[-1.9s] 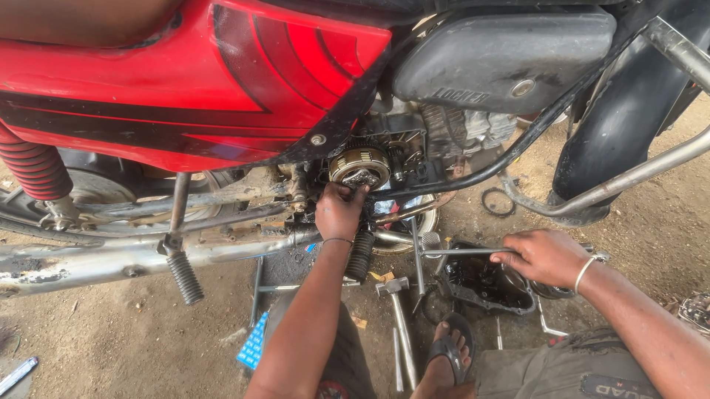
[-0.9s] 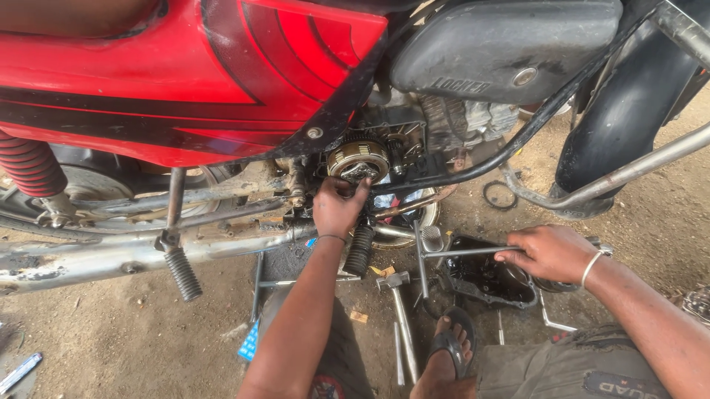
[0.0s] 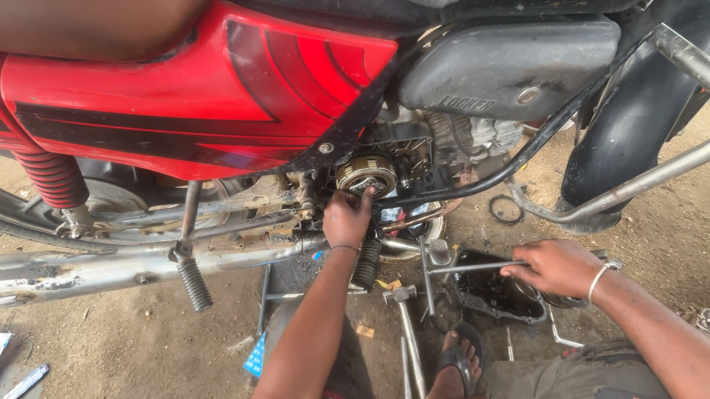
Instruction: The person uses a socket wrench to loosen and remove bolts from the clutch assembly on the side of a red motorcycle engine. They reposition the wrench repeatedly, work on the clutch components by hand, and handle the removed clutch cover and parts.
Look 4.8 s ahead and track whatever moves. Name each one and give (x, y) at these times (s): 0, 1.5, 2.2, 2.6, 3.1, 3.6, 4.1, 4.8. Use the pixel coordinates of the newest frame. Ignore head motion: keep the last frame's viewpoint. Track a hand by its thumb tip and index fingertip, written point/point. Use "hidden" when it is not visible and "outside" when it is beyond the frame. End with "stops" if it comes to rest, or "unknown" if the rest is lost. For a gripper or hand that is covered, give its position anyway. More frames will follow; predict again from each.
curved metal oil guard plate: (524, 288) (524, 288) (524, 288) (524, 288) (524, 288) (495, 266) (540, 268) (463, 247)
left hand: (372, 192)/(354, 205) (363, 189)/(354, 197) (358, 191)/(351, 195) (360, 190)/(353, 191) (399, 263)/(389, 234) (401, 323)/(396, 294) (412, 271)/(410, 256) outside

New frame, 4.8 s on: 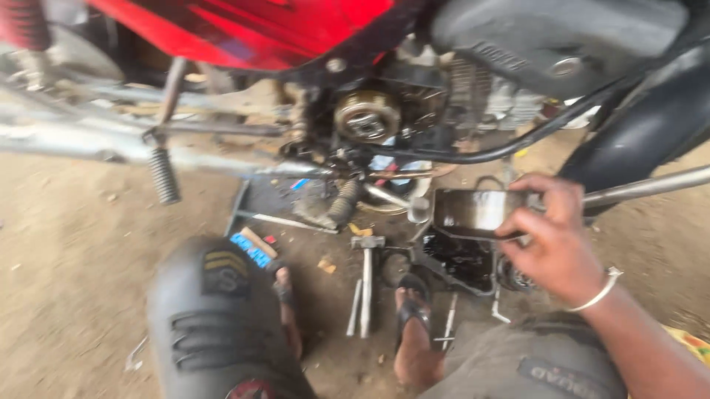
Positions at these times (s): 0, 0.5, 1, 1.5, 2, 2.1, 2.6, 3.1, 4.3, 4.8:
curved metal oil guard plate: (477, 213) (455, 125) (440, 116) (441, 150) (444, 168) (448, 172) (429, 134) (456, 161) (478, 179) (476, 163)
black and red rag: hidden (413, 183) (430, 195) (575, 159) (462, 107) (465, 118) (432, 242) (464, 127) (552, 129) (509, 277)
left hand: (308, 372)/(304, 353) (397, 123)/(419, 139) (426, 124)/(428, 116) (435, 114)/(442, 101) (438, 129)/(451, 123) (442, 129)/(447, 124) (419, 95)/(414, 87) (447, 120)/(458, 128) (463, 117)/(496, 142) (480, 126)/(491, 121)
right hand: (501, 243)/(507, 234) (438, 165)/(456, 156) (431, 207)/(449, 185) (525, 191)/(534, 168) (469, 133)/(464, 116) (466, 144)/(470, 127) (455, 237)/(460, 238) (457, 156)/(472, 136) (539, 191)/(550, 147) (515, 261)/(489, 248)

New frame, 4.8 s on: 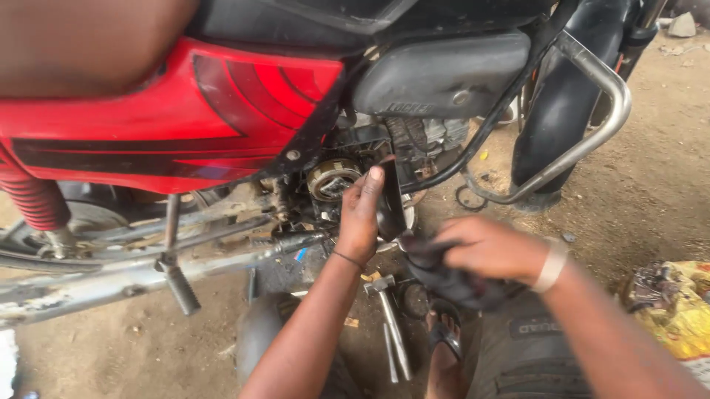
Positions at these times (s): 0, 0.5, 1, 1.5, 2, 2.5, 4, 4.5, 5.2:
curved metal oil guard plate: (389, 199) (397, 215) (401, 203) (406, 190) (415, 196) (422, 193) (354, 165) (390, 199) (374, 180)
black and red rag: (453, 275) (406, 206) (438, 193) (477, 129) (439, 158) (483, 138) (356, 197) (388, 148) (445, 184)
left hand: (382, 173)/(395, 163) (383, 186)/(407, 194) (427, 185)/(437, 186) (384, 156)/(406, 165) (385, 170)/(381, 160) (388, 175)/(424, 153) (302, 139)/(367, 140) (364, 144)/(400, 159) (330, 130)/(366, 134)
right hand: (452, 261)/(431, 257) (405, 249)/(395, 219) (455, 222)/(452, 190) (484, 163)/(468, 153) (432, 191)/(429, 176) (485, 181)/(468, 144) (393, 239)/(359, 198) (394, 168)/(389, 139) (427, 215)/(419, 195)

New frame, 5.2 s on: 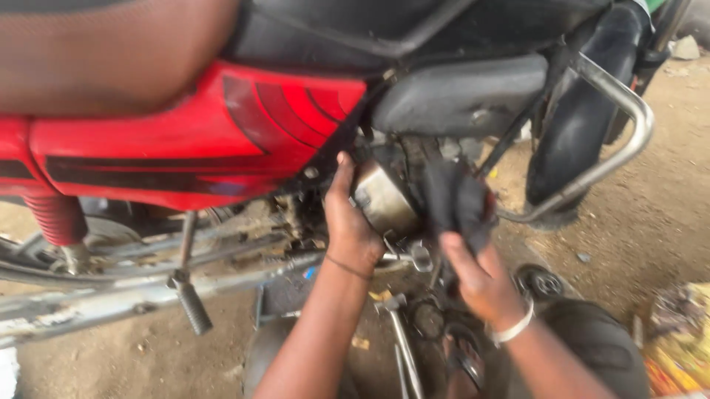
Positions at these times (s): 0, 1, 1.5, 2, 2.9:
curved metal oil guard plate: (385, 201) (396, 218) (385, 210) (390, 231) hidden
black and red rag: (457, 205) (427, 229) (475, 282) hidden hidden
left hand: (341, 152)/(376, 155) (353, 168)/(380, 177) (336, 162)/(366, 166) (364, 193)/(371, 199) (316, 237)/(315, 240)
right hand: (439, 236)/(430, 215) (464, 256)/(432, 237) (503, 297)/(486, 268) unknown

